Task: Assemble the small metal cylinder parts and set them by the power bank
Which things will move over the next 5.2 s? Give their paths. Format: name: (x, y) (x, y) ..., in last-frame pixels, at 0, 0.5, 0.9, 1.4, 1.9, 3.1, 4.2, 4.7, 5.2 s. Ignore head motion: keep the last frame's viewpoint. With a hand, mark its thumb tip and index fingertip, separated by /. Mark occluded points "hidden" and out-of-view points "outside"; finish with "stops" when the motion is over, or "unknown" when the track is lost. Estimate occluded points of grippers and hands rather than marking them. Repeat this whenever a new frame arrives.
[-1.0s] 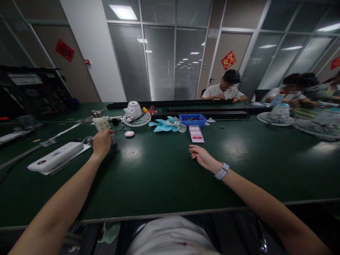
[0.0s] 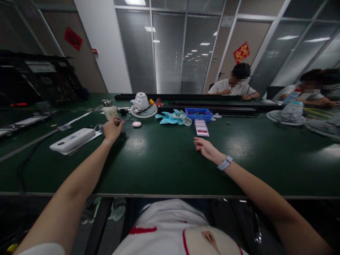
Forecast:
small silver metal cylinder: (121, 127) (128, 127) (171, 147) (170, 148) (172, 149) (118, 129) stops
tiny dark metal part: hidden hidden hidden hidden (174, 138) (181, 155) hidden hidden hidden
left hand: (123, 122)/(118, 119) (136, 129)/(130, 122) (175, 153)/(172, 138) (176, 155)/(172, 141) (176, 156)/(172, 142) (125, 128)/(117, 123) (180, 159)/(183, 157) (173, 146)/(175, 145) (117, 120)/(113, 117)
right hand: (195, 142)/(193, 137) (193, 142)/(192, 140) (181, 145)/(179, 139) (170, 147)/(171, 143) (175, 141)/(174, 141) (182, 148)/(178, 148) (189, 138)/(184, 138) stops

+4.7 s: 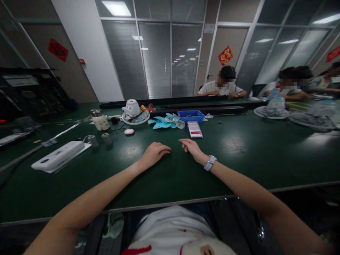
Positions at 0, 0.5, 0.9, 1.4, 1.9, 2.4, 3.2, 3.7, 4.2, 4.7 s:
small silver metal cylinder: (107, 139) (107, 139) (107, 139) (107, 139) (107, 139) (113, 137) (169, 157) (169, 157) (165, 151) (111, 137)
tiny dark metal part: hidden hidden hidden hidden hidden hidden hidden (174, 145) (176, 152) (178, 158)
left hand: (167, 151)/(169, 149) (107, 129)/(103, 126) (108, 131)/(105, 130) (106, 133)/(107, 132) (108, 131)/(106, 131) (119, 136)/(113, 132) (174, 164)/(170, 141) (174, 165)/(172, 144) (167, 155)/(170, 145) (117, 133)/(112, 130)
right hand: (183, 141)/(178, 141) (182, 142)/(178, 141) (182, 142)/(178, 141) (183, 142)/(178, 141) (183, 142)/(178, 141) (182, 142)/(178, 141) (170, 154)/(169, 154) (175, 148)/(173, 147) (178, 155)/(173, 154) (181, 150)/(174, 151)

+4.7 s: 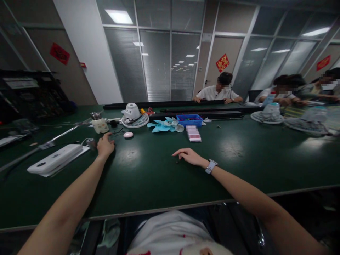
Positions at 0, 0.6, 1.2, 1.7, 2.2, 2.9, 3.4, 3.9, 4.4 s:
small silver metal cylinder: (110, 140) (109, 140) (109, 140) (109, 140) (109, 140) (159, 150) (167, 159) (166, 157) (116, 139)
left hand: (117, 136)/(112, 133) (180, 172)/(187, 163) (137, 138)/(140, 135) (109, 134)/(108, 133) (109, 134)/(107, 133) (163, 153)/(162, 145) (172, 166)/(170, 145) (170, 163)/(168, 146) (122, 139)/(119, 135)
right hand: (180, 154)/(173, 155) (185, 148)/(179, 148) (185, 148)/(179, 149) (184, 149)/(179, 150) (184, 149)/(178, 150) (177, 149)/(175, 148) (166, 157)/(165, 156) (173, 157)/(172, 157) (174, 161)/(171, 155)

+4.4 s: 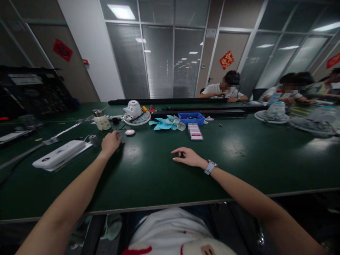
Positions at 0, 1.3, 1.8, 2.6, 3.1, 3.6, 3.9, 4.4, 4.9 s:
small silver metal cylinder: (118, 137) (107, 138) hidden hidden (106, 134) (145, 146) (162, 158) (164, 158) (157, 156)
tiny dark metal part: hidden hidden hidden hidden hidden hidden hidden (169, 147) (174, 153)
left hand: (124, 136)/(121, 132) (145, 139)/(148, 136) (109, 131)/(107, 128) (104, 131)/(104, 129) (112, 132)/(106, 129) (147, 150)/(147, 136) (166, 168)/(169, 146) (165, 168)/(169, 146) (161, 159)/(162, 152)
right hand: (175, 159)/(172, 153) (182, 144)/(179, 146) (181, 145)/(178, 147) (179, 146)/(178, 148) (179, 146)/(177, 147) (176, 149)/(175, 149) (165, 158)/(162, 155) (168, 149)/(168, 150) (179, 157)/(176, 156)

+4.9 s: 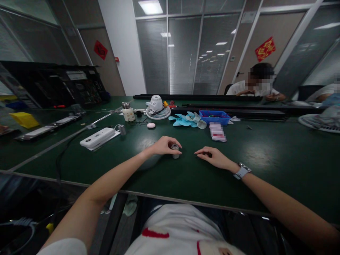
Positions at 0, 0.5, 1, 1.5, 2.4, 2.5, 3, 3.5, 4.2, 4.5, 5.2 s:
tiny dark metal part: (193, 151) (196, 157) (196, 157) (196, 157) (196, 157) (196, 157) (196, 157) (196, 157) (196, 157) (196, 157) hidden
left hand: (180, 154)/(181, 148) (181, 157)/(181, 151) (211, 164)/(205, 148) (313, 199)/(291, 173) (300, 200)/(286, 184) (302, 201)/(283, 182) (305, 202)/(278, 179) (302, 200)/(279, 179) (301, 201)/(279, 177) (289, 201)/(276, 180) (201, 162)/(208, 158)
right hand: (199, 156)/(195, 154) (249, 142)/(252, 144) (247, 144)/(251, 146) (247, 144)/(250, 146) (247, 144)/(250, 146) (247, 144)/(250, 146) (247, 144)/(251, 146) (248, 144)/(251, 146) (248, 144)/(251, 146) (248, 144)/(251, 146) (214, 147)/(218, 156)

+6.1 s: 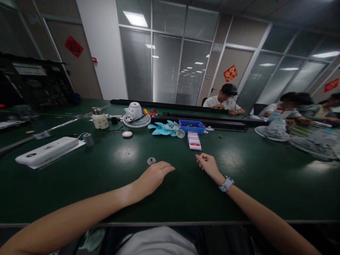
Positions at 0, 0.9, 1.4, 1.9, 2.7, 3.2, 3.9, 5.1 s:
small silver metal cylinder: (151, 162) (151, 162) (138, 158) (124, 150) (104, 140) (104, 140) (104, 140) (160, 166)
left hand: (164, 170)/(175, 169) (148, 149)/(149, 150) (88, 127)/(86, 128) (89, 124)/(86, 126) (102, 133)/(99, 133) (104, 133)/(100, 132) (106, 134)/(99, 134) (164, 175)/(162, 152)
right hand: (195, 155)/(199, 162) (195, 156)/(198, 163) (128, 164)/(136, 159) unknown

